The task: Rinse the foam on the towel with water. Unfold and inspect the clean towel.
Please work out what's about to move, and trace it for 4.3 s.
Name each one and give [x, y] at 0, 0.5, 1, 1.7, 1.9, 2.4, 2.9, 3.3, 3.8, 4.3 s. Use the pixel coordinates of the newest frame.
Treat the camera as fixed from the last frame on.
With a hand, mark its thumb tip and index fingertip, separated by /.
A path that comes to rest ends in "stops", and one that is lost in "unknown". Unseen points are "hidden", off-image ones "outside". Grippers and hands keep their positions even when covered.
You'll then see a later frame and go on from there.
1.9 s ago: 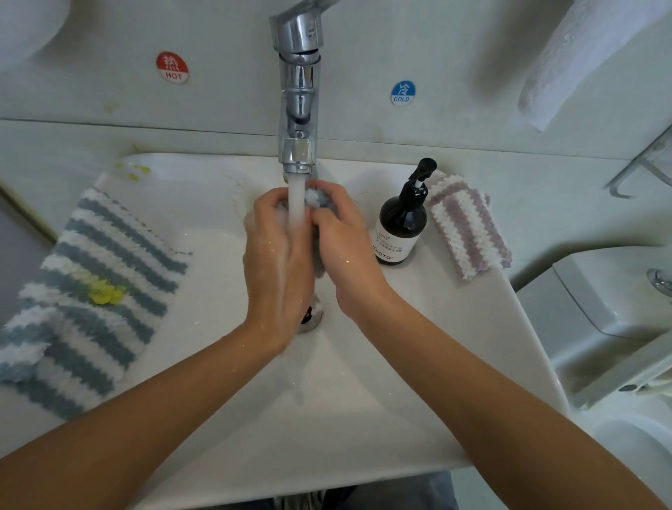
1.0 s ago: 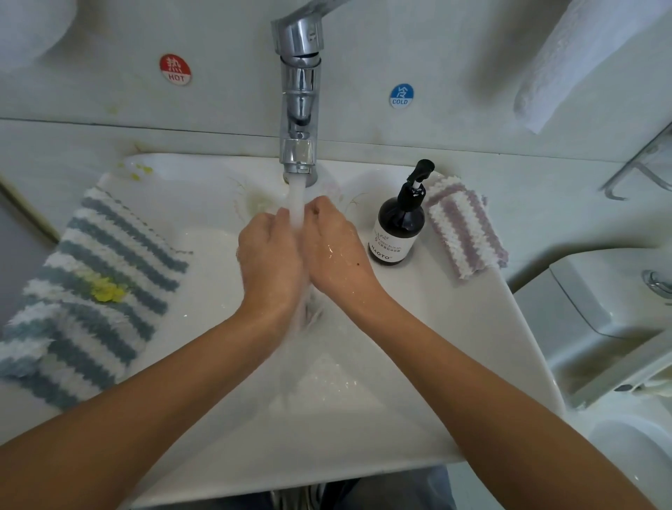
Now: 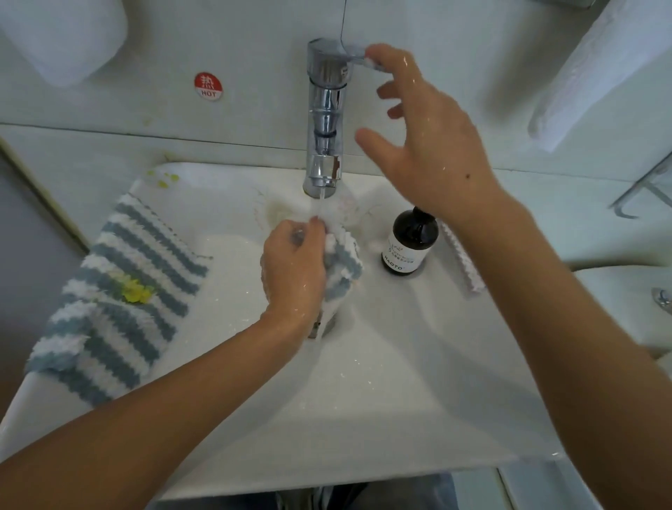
grey and white striped towel: [336, 261] [323, 242] [333, 245] [335, 232] [326, 229] [324, 241] [344, 226] [340, 235] [336, 247] [331, 258]
left hand: [314, 212]/[321, 235] [304, 202]/[314, 226] [329, 233]/[340, 255] [338, 203]/[335, 211] [337, 199]/[342, 225] [329, 224]/[345, 261] [317, 196]/[326, 217] [337, 203]/[365, 236] [335, 211]/[356, 256] [330, 231]/[323, 237]
right hand: [358, 123]/[372, 41] [322, 214]/[321, 191] [338, 216]/[351, 249] [357, 187]/[346, 214] [361, 188]/[350, 217] [345, 212]/[350, 254] [335, 215]/[329, 208] [354, 203]/[357, 249] [354, 213]/[356, 255] [340, 231]/[342, 217]

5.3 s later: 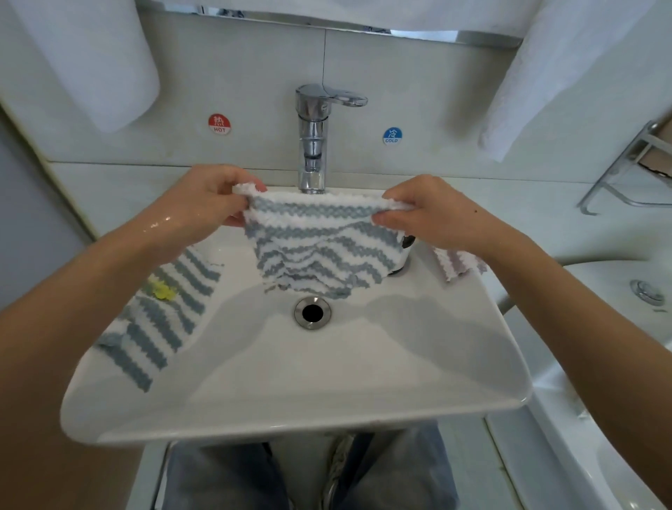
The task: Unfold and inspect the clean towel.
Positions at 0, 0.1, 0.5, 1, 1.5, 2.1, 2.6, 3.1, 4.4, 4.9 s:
grey and white striped towel: [323, 242] [318, 237] [326, 250] [317, 276] [315, 271] [318, 249] [307, 253] [319, 254] [324, 251] [343, 270]
left hand: [250, 196]/[267, 196] [241, 194]/[259, 199] [251, 225]/[260, 222] [256, 224]/[252, 195] [250, 227]/[263, 220] [237, 227]/[245, 205] [221, 205]/[241, 201] [240, 241]/[252, 212] [247, 226]/[242, 235] [308, 248]/[306, 244]
right hand: [372, 216]/[395, 233] [372, 216]/[380, 227] [381, 205]/[372, 223] [379, 216]/[379, 230] [378, 239]/[368, 210] [414, 205]/[391, 193] [381, 256]/[367, 223] [388, 220]/[383, 208] [386, 226]/[389, 240] [367, 236]/[365, 245]

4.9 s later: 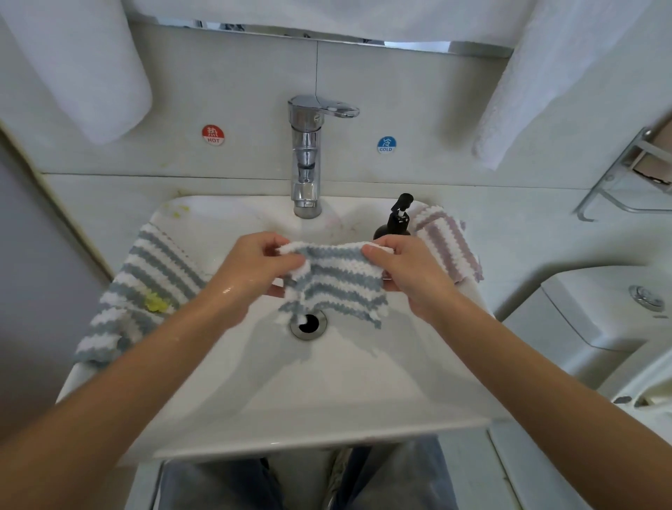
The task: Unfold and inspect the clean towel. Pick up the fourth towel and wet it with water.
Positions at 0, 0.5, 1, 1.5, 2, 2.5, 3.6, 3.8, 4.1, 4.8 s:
grey and white striped towel: [336, 282] [355, 282] [411, 275] [485, 264] [477, 269] [472, 266] [448, 261] stops
grey and white striped towel with yellow stain: [142, 299] [142, 299] [142, 299] [142, 299] [142, 299] [142, 299] [142, 299] [159, 313] [149, 299] [307, 284]
left hand: [302, 258]/[299, 255] [332, 290]/[366, 262] [375, 263]/[380, 256] [455, 259]/[444, 212] [458, 277]/[447, 238] [463, 282]/[441, 236] [152, 321]/[151, 265] [137, 329]/[144, 260] [124, 301]/[148, 234] [289, 280]/[327, 235]
right hand: [362, 246]/[360, 255] [342, 266]/[344, 254] [426, 246]/[413, 245] [504, 237]/[486, 218] [477, 238]/[465, 235] [453, 273]/[466, 230] [247, 315]/[236, 295] [260, 326]/[250, 311] [267, 315]/[257, 299] [320, 250]/[318, 229]

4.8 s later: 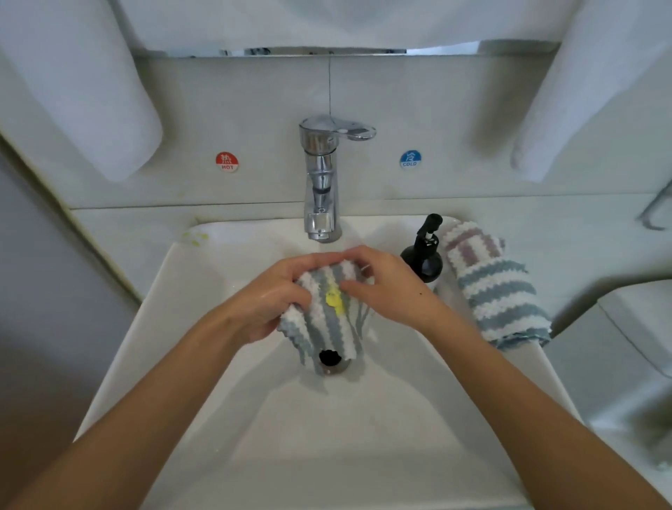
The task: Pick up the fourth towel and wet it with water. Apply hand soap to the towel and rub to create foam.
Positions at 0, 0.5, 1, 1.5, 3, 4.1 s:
grey and white striped towel with yellow stain: [328, 313] [349, 317] [332, 317] [322, 308] [333, 321] [403, 277]
left hand: [306, 316]/[347, 263] [346, 325]/[357, 265] [338, 319]/[349, 268] [331, 309]/[338, 258] [329, 323]/[347, 276] [416, 272]/[398, 231]
right hand: [339, 280]/[338, 255] [352, 264]/[352, 275] [359, 185]/[386, 141] [344, 110]/[359, 126] [399, 184]/[389, 135] [414, 256]/[419, 217]

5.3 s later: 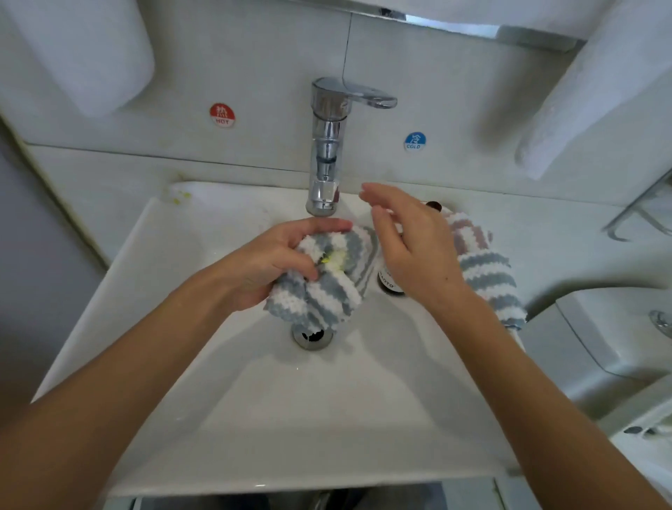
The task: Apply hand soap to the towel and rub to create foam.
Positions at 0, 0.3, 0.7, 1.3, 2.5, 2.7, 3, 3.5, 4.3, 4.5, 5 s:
grey and white striped towel with yellow stain: [328, 278] [320, 271] [334, 275] [347, 261] [337, 243] [332, 249] [335, 245] [332, 252] [337, 249] [331, 247] [329, 252]
left hand: [317, 283]/[356, 231] [308, 276]/[347, 225] [314, 287]/[318, 282] [329, 219]/[327, 243] [331, 251]/[345, 264] [322, 236]/[334, 249] [325, 241]/[337, 254] [321, 238]/[333, 255] [338, 250]/[346, 271] [318, 233]/[326, 248] [317, 234]/[315, 248]
right hand: [377, 205]/[364, 186] [347, 220]/[325, 247] [351, 231]/[363, 253] [392, 210]/[373, 242] [342, 236]/[350, 254] [332, 240]/[341, 260] [333, 241]/[342, 259] [334, 246]/[339, 266] [335, 239]/[331, 252] [331, 260]/[333, 275] [332, 256]/[334, 272]

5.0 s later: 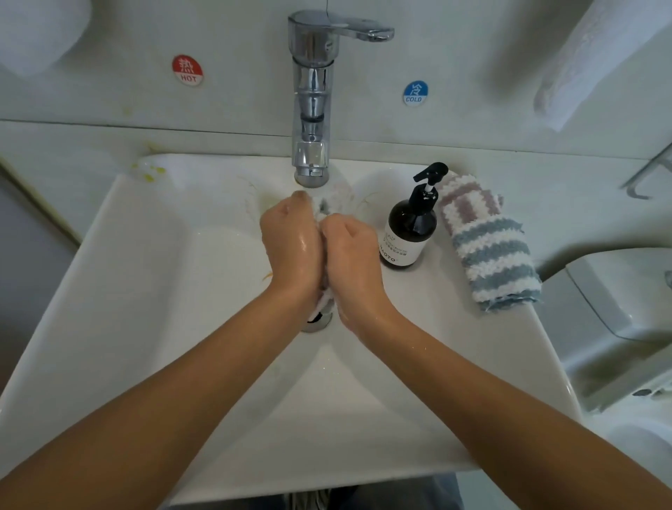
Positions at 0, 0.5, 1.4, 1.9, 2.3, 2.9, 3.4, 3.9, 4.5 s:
grey and white striped towel with yellow stain: [321, 226] [320, 248] [314, 260] [312, 238] [322, 230] [326, 216] [347, 246] [332, 238] [343, 232]
left hand: [306, 207]/[305, 223] [304, 214]/[318, 232] [281, 268]/[274, 261] [275, 236]/[278, 222] [304, 234]/[302, 225] [312, 182]/[305, 215] [333, 199]/[331, 251] [312, 197]/[322, 241] [326, 213]/[330, 246]
right hand: [325, 231]/[328, 249] [321, 221]/[328, 242] [349, 265]/[336, 251] [314, 215]/[344, 235] [319, 227]/[351, 240] [338, 176]/[352, 212] [337, 206]/[335, 217] [323, 215]/[325, 235] [330, 210]/[334, 221]

